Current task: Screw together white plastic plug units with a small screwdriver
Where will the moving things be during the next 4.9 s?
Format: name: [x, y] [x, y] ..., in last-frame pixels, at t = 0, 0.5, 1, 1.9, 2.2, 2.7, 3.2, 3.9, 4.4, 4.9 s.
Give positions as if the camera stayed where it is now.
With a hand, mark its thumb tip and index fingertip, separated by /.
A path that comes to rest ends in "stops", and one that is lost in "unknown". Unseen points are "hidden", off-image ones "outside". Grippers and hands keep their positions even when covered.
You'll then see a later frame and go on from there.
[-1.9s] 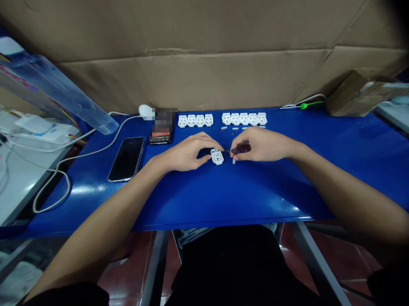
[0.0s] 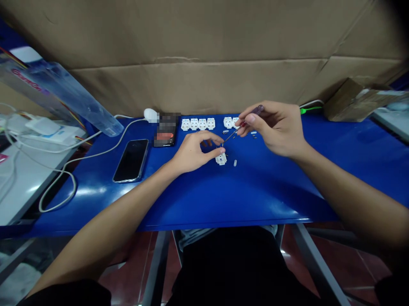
small purple-handled screwdriver: [243, 123] [244, 129] [244, 132] [244, 134] [244, 135] [251, 127] [251, 129] [250, 129] [248, 135] [249, 136]
left hand: [226, 149]/[224, 144] [225, 149]/[226, 147] [223, 149]/[225, 146] [225, 152]/[226, 148] [225, 153]/[226, 149] [232, 164]/[230, 155] [233, 172]/[232, 174] [229, 173]/[226, 174] [218, 173]/[217, 175] [217, 173]/[215, 175]
right hand: [244, 117]/[239, 123] [242, 128]/[237, 129] [246, 128]/[240, 130] [243, 132]/[238, 134] [243, 136]/[237, 135] [255, 121]/[248, 125] [253, 124]/[246, 126] [254, 123]/[246, 127] [250, 129]/[244, 131] [250, 129]/[244, 132]

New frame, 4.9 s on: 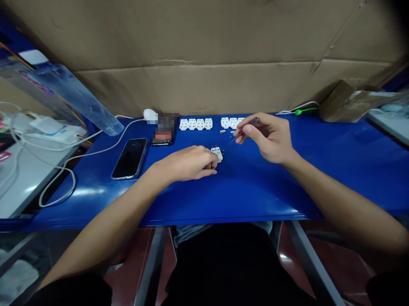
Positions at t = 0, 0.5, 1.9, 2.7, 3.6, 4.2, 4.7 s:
small purple-handled screwdriver: [242, 133] [240, 136] [237, 138] [235, 141] [222, 134] [223, 137] [223, 138]
left hand: [213, 172]/[212, 174] [211, 171]/[207, 170] [217, 153]/[217, 157] stops
right hand: [242, 127]/[238, 130] [238, 131]/[234, 134] [236, 133]/[232, 135] [231, 142]/[228, 143] [223, 141]/[211, 123] [221, 142]/[214, 123] [220, 143]/[213, 127]

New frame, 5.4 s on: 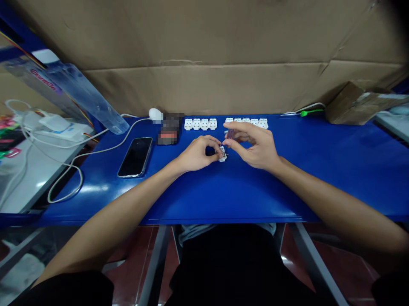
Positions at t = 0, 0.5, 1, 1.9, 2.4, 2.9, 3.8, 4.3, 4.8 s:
right hand: [227, 143]/[222, 125] [229, 142]/[222, 123] [227, 144]/[224, 125] [227, 142]/[223, 125] [229, 143]/[223, 125] [228, 142]/[224, 123] [224, 142]/[222, 125] [225, 142]/[223, 128] [227, 142]/[215, 130]

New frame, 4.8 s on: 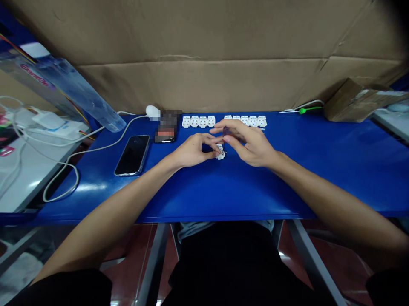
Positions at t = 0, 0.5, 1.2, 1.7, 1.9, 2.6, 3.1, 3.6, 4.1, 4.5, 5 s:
small purple-handled screwdriver: [226, 134] [227, 135] [228, 135] [227, 136] [229, 136] [233, 132] [231, 135] [234, 129] stops
left hand: [221, 154]/[222, 156] [220, 155]/[223, 155] [220, 155]/[222, 155] [222, 156]/[223, 155] [220, 156]/[222, 155] [220, 153]/[221, 154] [216, 156]/[216, 147] [222, 155]/[222, 144] [221, 149]/[220, 149] stops
right hand: [225, 140]/[213, 127] [222, 137]/[217, 124] [221, 138]/[222, 127] [228, 137]/[222, 127] [228, 137]/[223, 128] [231, 133]/[229, 120] [228, 135]/[228, 125] [235, 130]/[235, 116] [234, 131]/[233, 118] [232, 135]/[231, 118] [231, 139]/[225, 117]

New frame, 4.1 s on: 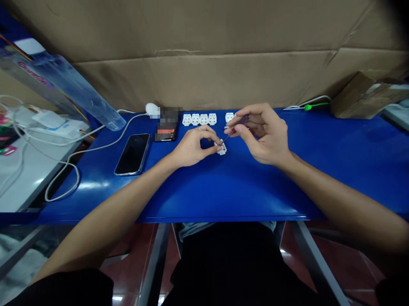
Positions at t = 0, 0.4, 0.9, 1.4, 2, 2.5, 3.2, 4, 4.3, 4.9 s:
left hand: [222, 148]/[222, 147] [222, 146]/[223, 147] [223, 148]/[224, 150] [223, 149]/[223, 149] [223, 148]/[223, 149] [218, 155]/[224, 141] [221, 152]/[225, 144] [223, 152]/[227, 147] [223, 153]/[228, 151] [224, 153]/[230, 152]
right hand: [236, 130]/[236, 115] [234, 134]/[233, 115] [233, 137]/[226, 114] [233, 137]/[229, 114] [233, 138]/[231, 115] [230, 140]/[230, 115] [234, 131]/[233, 110] [231, 134]/[229, 115] [233, 133]/[229, 113] [234, 131]/[226, 112]

